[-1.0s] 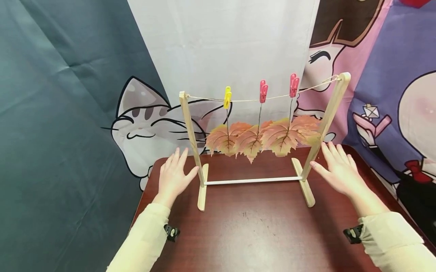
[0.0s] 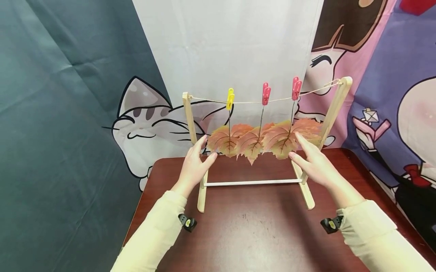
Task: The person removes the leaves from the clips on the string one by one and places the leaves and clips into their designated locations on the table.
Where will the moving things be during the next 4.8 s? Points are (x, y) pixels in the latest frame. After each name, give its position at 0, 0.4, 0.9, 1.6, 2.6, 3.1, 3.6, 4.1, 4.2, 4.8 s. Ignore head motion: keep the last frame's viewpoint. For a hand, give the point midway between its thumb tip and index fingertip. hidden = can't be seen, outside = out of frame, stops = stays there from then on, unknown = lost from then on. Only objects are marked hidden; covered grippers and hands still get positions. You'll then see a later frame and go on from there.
orange maple leaf: (225, 141) (225, 141) (225, 141) (225, 141) (225, 141) (225, 141) (228, 148) (228, 150) stops
left hand: (210, 144) (214, 137) (216, 130) (221, 113) (231, 92) (233, 88) (232, 90) (231, 90) (230, 89) (225, 85)
right hand: (293, 143) (282, 139) (274, 133) (254, 124) (234, 114) (227, 115) (227, 118) stops

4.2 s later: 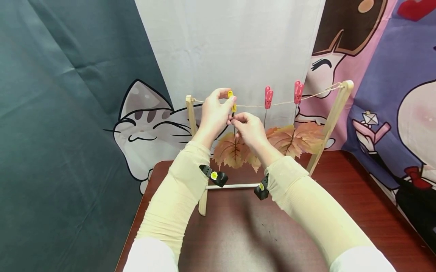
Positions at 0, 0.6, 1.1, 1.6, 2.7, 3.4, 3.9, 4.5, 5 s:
yellow clothespin: (232, 101) (231, 96) (231, 96) (226, 108) (223, 147) (210, 161) (215, 172) (223, 185) (227, 195)
orange maple leaf: (232, 152) (230, 154) (232, 156) (229, 162) (234, 187) (218, 193) (243, 197) (270, 200) (276, 204)
left hand: (233, 92) (229, 87) (229, 88) (223, 100) (220, 142) (205, 157) (210, 167) (220, 183) (223, 195)
right hand: (231, 119) (232, 122) (234, 124) (233, 132) (234, 169) (220, 178) (252, 173) (290, 180) (304, 190)

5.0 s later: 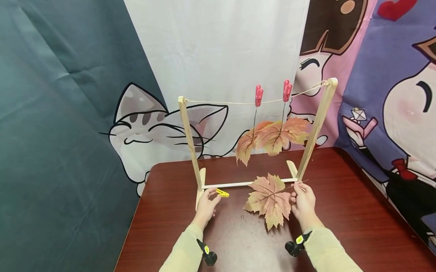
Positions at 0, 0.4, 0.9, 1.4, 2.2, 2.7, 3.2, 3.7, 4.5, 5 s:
yellow clothespin: (223, 193) (224, 198) (226, 202) (226, 205) (225, 208) stops
orange maple leaf: (270, 200) (273, 204) (273, 208) (272, 210) stops
left hand: (218, 194) (220, 199) (222, 203) (221, 207) (219, 212) (219, 204) (220, 188) (220, 169) (224, 151) (224, 136)
right hand: (297, 185) (299, 189) (299, 193) (299, 198) (297, 201) (299, 200) (301, 188) (306, 173) (309, 155) (308, 144)

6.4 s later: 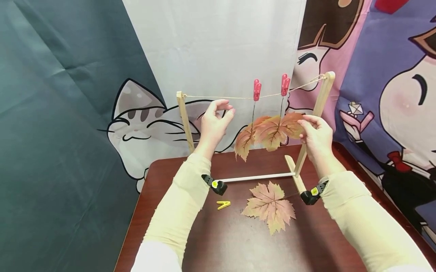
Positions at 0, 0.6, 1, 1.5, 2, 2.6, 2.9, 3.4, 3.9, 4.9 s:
pink clothespin: (257, 90) (257, 90) (257, 90) (257, 90) (257, 90) (258, 89) (258, 89) (256, 89) (255, 83) (250, 97)
left hand: (231, 105) (241, 91) (246, 86) (256, 83) (260, 83) (259, 82) (261, 82) (259, 83) (256, 76) (249, 90)
right hand: (302, 118) (287, 114) (277, 111) (266, 109) (258, 109) (252, 108) (252, 108) (255, 108) (255, 109) (254, 120)

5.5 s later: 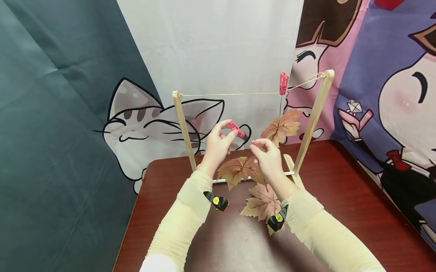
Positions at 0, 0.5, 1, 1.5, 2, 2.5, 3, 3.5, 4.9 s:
pink clothespin: (237, 130) (232, 152) (229, 171) (226, 186) (223, 197) (223, 207) (223, 214) stops
orange maple leaf: (240, 171) (247, 183) (257, 188) (263, 197) (265, 200) (266, 201) (265, 199) (263, 209) (267, 211)
left hand: (235, 124) (229, 150) unknown
right hand: (252, 145) (264, 157) (276, 163) (285, 171) (288, 176) (290, 178) (291, 176) (289, 186) (296, 188)

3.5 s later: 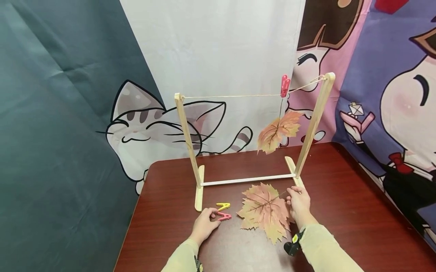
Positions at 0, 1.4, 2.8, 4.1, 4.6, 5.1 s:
left hand: (219, 219) (216, 209) (222, 170) (235, 123) (249, 112) (261, 94)
right hand: (290, 188) (297, 190) (305, 166) (299, 127) (295, 116) (290, 106)

